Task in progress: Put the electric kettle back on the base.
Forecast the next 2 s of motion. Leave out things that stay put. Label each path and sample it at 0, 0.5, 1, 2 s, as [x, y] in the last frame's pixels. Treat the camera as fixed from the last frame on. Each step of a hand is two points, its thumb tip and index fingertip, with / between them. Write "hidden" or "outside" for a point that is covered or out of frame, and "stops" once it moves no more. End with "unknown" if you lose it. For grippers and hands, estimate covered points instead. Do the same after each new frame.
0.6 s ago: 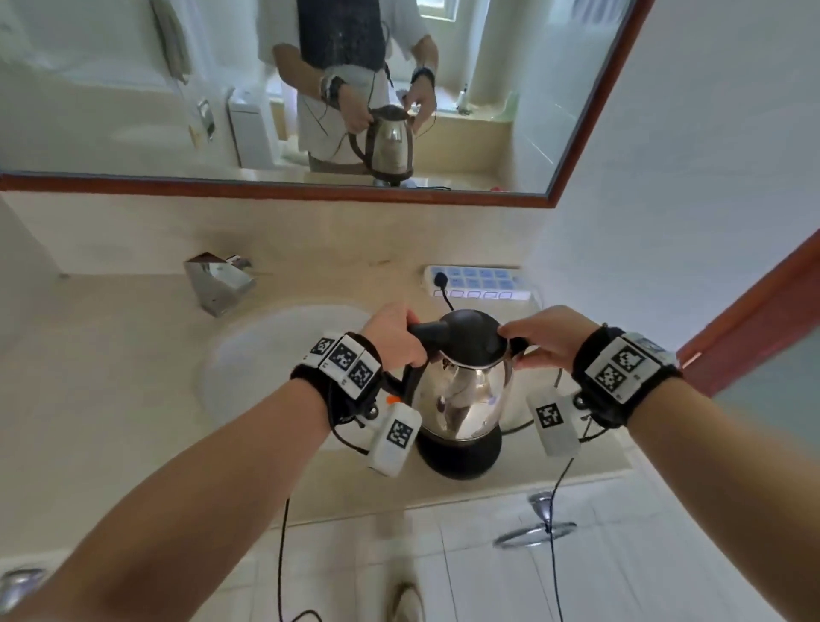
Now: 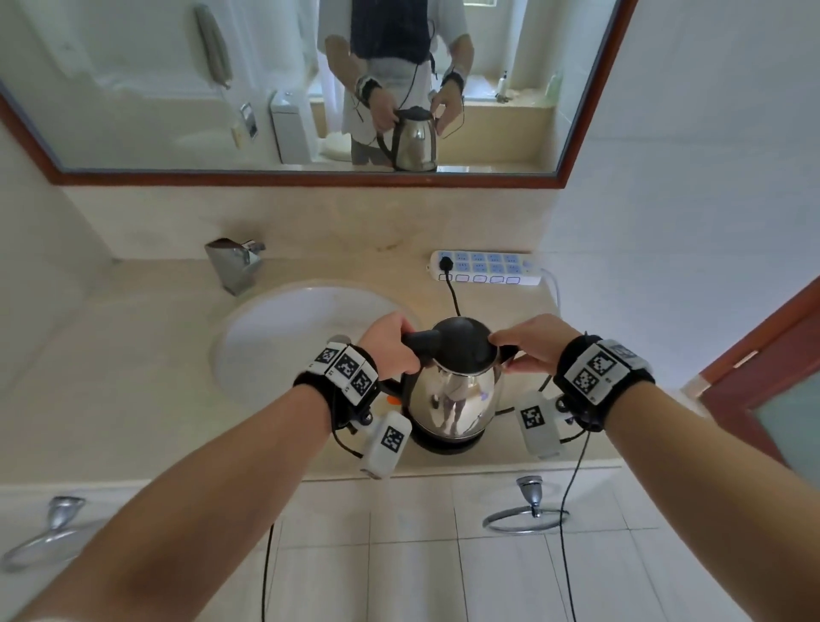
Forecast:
left hand: [411, 366]/[415, 343] [407, 369]/[414, 344] [405, 366]/[409, 342] [358, 372]/[402, 399]

